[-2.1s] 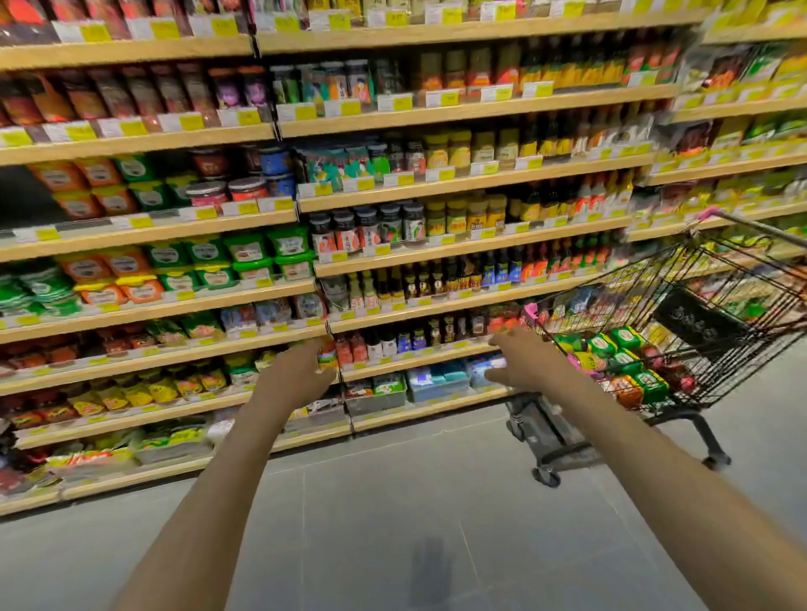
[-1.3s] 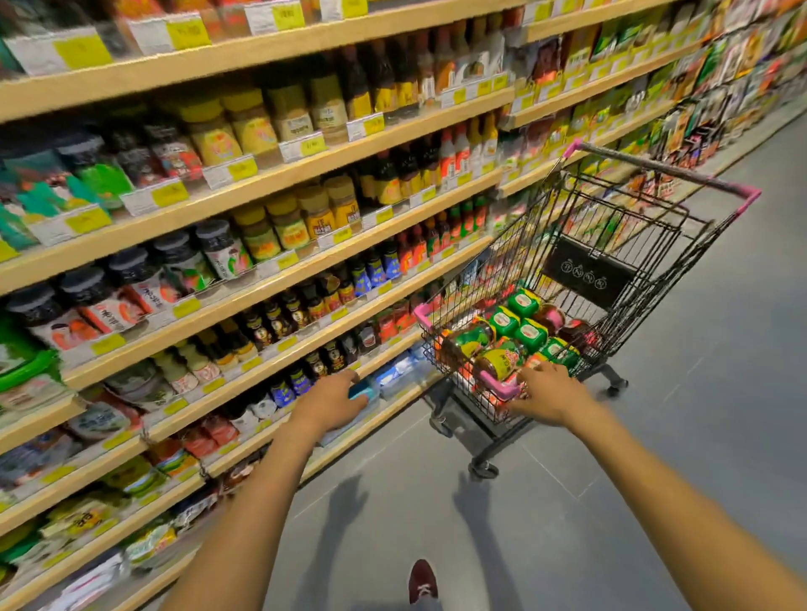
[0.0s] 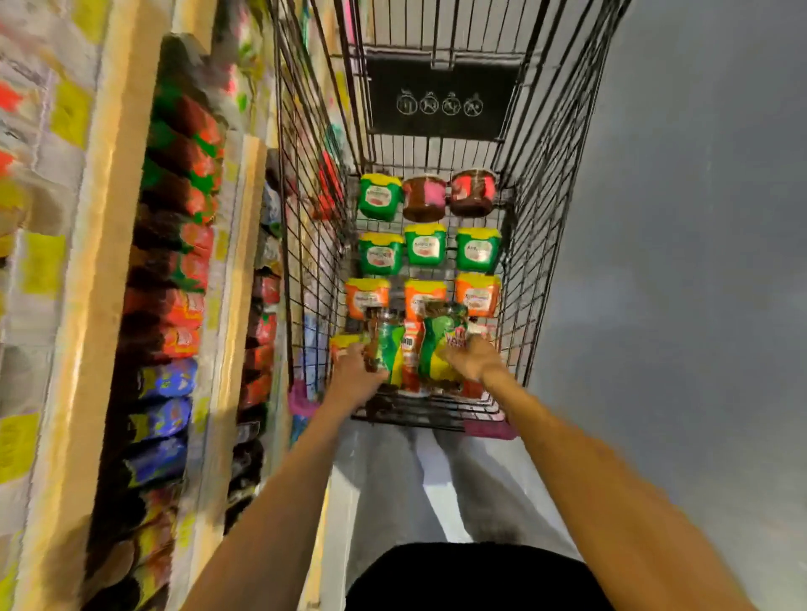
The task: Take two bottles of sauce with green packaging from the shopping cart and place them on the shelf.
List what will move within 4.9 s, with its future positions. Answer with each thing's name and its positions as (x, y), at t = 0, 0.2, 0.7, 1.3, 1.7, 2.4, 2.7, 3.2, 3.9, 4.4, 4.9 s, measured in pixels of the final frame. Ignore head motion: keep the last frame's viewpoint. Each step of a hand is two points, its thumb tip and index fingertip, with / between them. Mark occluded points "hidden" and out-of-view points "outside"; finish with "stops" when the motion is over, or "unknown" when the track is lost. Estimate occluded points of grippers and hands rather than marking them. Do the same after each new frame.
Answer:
glass sauce jar with green and yellow label: (386, 346) (384, 343) (385, 350) (378, 348) (320, 370) outside outside hidden hidden hidden hidden
glass sauce jar with green and yellow label: (443, 343) (445, 342) (444, 345) (451, 333) (431, 315) outside outside hidden hidden hidden hidden
left hand: (385, 372)/(364, 353) (404, 363)/(362, 346) (411, 364)/(364, 336) (401, 358)/(377, 349) (344, 382)/(330, 364) outside outside unknown
right hand: (435, 349)/(460, 347) (424, 347)/(458, 355) (415, 339)/(453, 340) (429, 342)/(436, 335) (408, 324)/(418, 306) outside outside unknown

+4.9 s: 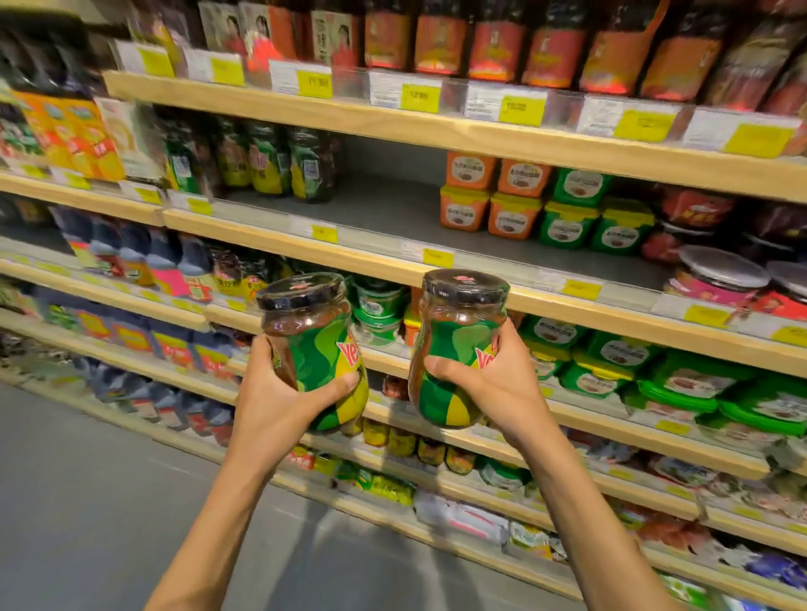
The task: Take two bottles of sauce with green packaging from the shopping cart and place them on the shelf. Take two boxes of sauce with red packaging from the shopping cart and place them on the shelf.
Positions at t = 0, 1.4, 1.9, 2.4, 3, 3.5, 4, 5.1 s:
glass sauce jar with green and yellow label: (315, 350) (183, 164) (202, 154) (218, 159) (220, 167) (218, 167) (212, 161) hidden
glass sauce jar with green and yellow label: (458, 346) (269, 189) (279, 175) (280, 172) (284, 183) (278, 179) (277, 179) hidden
left hand: (355, 380)/(304, 333) (195, 167)/(202, 168) (219, 145)/(204, 158) (235, 160)/(223, 164) (238, 181)/(212, 151) (228, 192)/(214, 176) (203, 238)/(212, 203) (637, 593)/(687, 547)
right hand: (423, 364)/(465, 317) (244, 176)/(267, 186) (259, 151)/(281, 169) (256, 163)/(285, 147) (252, 180)/(293, 180) (247, 187)/(284, 197) (277, 248)/(308, 218) outside

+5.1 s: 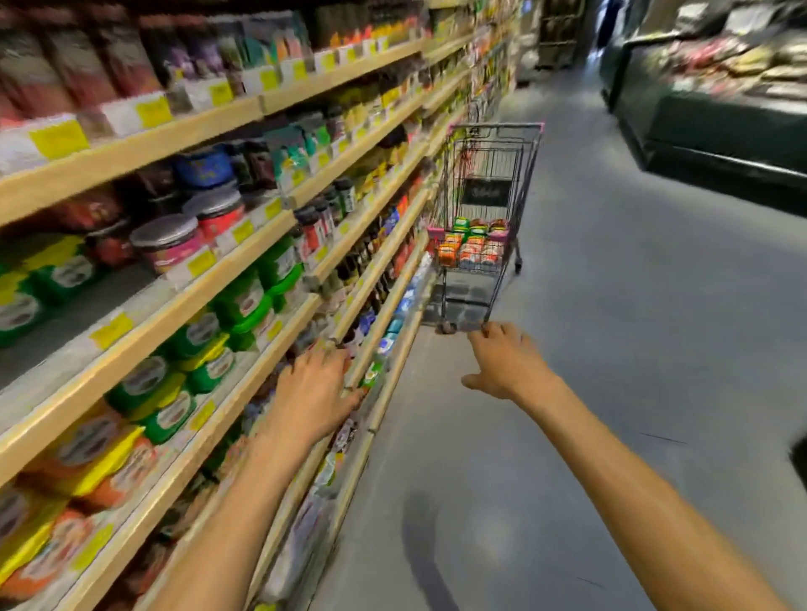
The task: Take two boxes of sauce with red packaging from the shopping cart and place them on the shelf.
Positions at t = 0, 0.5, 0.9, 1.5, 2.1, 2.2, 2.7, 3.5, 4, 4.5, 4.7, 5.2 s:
round sauce tub with red-orange lid: (469, 256) (469, 256) (469, 256) (469, 256) (469, 256) (469, 256) (469, 256) (468, 259) (468, 257) (466, 226) (462, 209) (459, 146)
round sauce tub with red-orange lid: (490, 257) (490, 257) (490, 257) (490, 257) (490, 257) (490, 257) (490, 257) (490, 257) (489, 252) (490, 225) (492, 209) (492, 142)
left hand: (363, 391)/(345, 353) (419, 291)/(410, 271) (434, 251)/(425, 240) (454, 220)/(447, 215) (459, 210)/(453, 214) (462, 208)/(455, 215) (468, 228)/(467, 232) (476, 255)/(467, 262) (475, 253)/(467, 259) (472, 225)/(467, 227) (468, 208)/(463, 209) (466, 145)/(455, 148)
right hand: (460, 377)/(474, 336) (489, 301)/(501, 278) (489, 258)/(501, 244) (494, 222)/(503, 217) (485, 210)/(490, 211) (484, 210)/(489, 213) (482, 230)/(490, 235) (485, 253)/(488, 257) (482, 250)/(488, 252) (482, 222)/(490, 227) (484, 207)/(492, 209) (486, 145)/(495, 141)

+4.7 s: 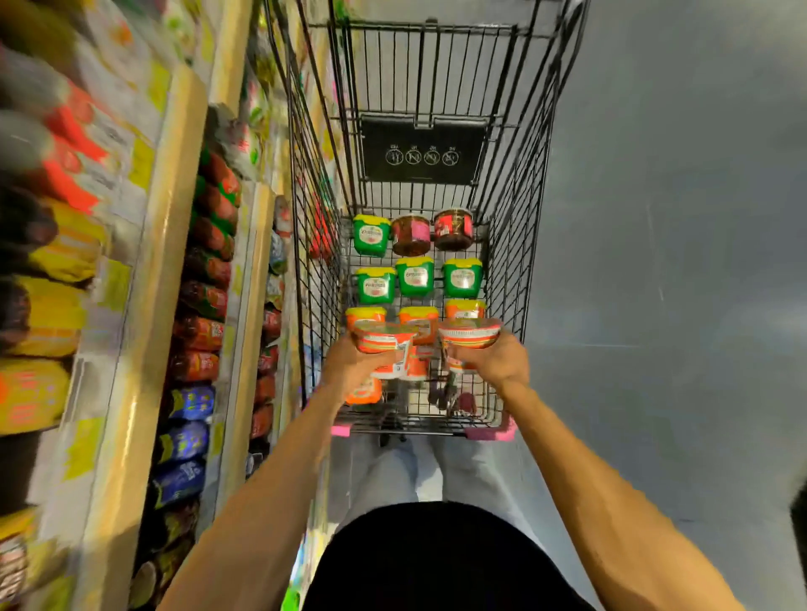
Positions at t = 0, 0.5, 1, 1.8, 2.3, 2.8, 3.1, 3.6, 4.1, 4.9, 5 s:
round sauce tub with red-orange lid: (385, 349) (335, 234) (192, 397) hidden hidden hidden hidden hidden hidden hidden hidden
round sauce tub with red-orange lid: (468, 343) (487, 206) (439, 201) hidden hidden hidden hidden hidden hidden hidden hidden
left hand: (403, 358)/(385, 338) (368, 260)/(313, 220) (303, 401)/(128, 384) unknown
right hand: (449, 349)/(467, 341) (464, 248)/(499, 190) (439, 303)/(415, 129) unknown

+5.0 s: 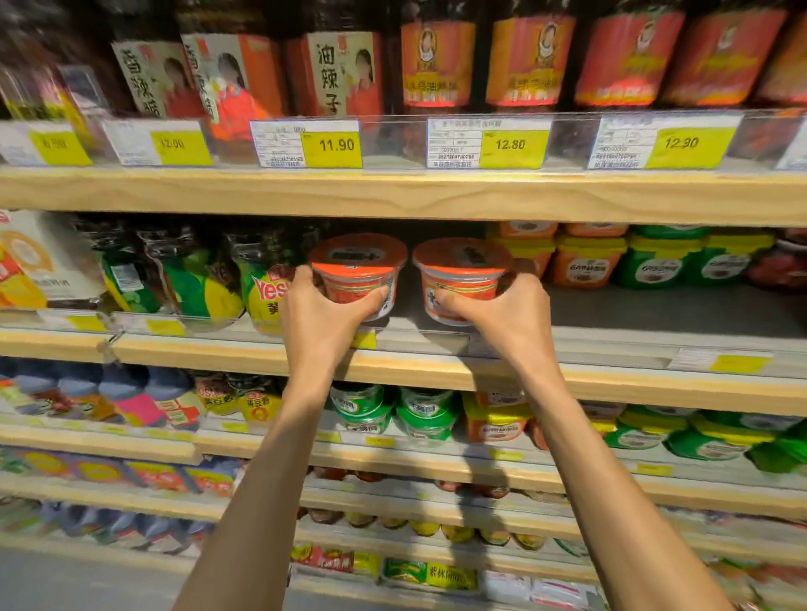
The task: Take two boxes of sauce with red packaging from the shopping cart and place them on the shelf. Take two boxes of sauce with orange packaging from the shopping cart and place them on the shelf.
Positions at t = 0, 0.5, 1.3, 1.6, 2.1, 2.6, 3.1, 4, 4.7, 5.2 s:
round sauce tub with red-orange lid: (358, 275) (360, 286) (355, 293) stops
round sauce tub with red-orange lid: (462, 278) (447, 290) (446, 299) (442, 304) stops
left hand: (387, 288)/(334, 275) (383, 296)/(327, 296) (363, 314)/(310, 291) (343, 346)/(300, 295) (369, 404)/(361, 347) outside/(784, 492) outside outside outside outside
right hand: (437, 294)/(474, 288) (425, 302)/(472, 310) (427, 319)/(489, 322) (446, 352)/(501, 321) (561, 447)/(610, 388) outside unknown

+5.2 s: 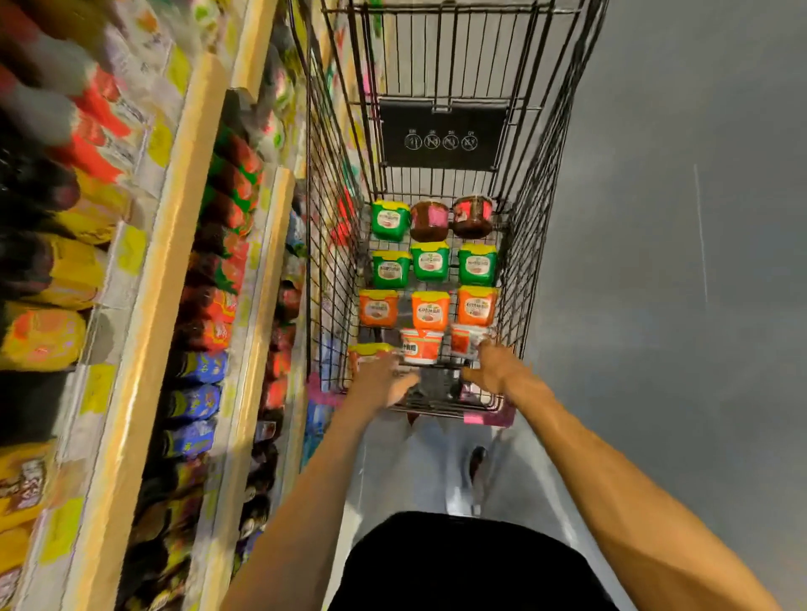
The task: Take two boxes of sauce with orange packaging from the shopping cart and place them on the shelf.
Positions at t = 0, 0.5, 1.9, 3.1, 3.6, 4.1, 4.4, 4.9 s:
round sauce tub with red-orange lid: (421, 345) (421, 345) (372, 328) hidden hidden hidden hidden hidden
round sauce tub with red-orange lid: (469, 341) (470, 342) (443, 269) hidden hidden hidden hidden hidden
left hand: (418, 374)/(401, 375) (431, 358)/(412, 354) (407, 333)/(348, 329) unknown
right hand: (463, 374)/(477, 350) (462, 339)/(471, 343) (438, 294)/(448, 264) unknown

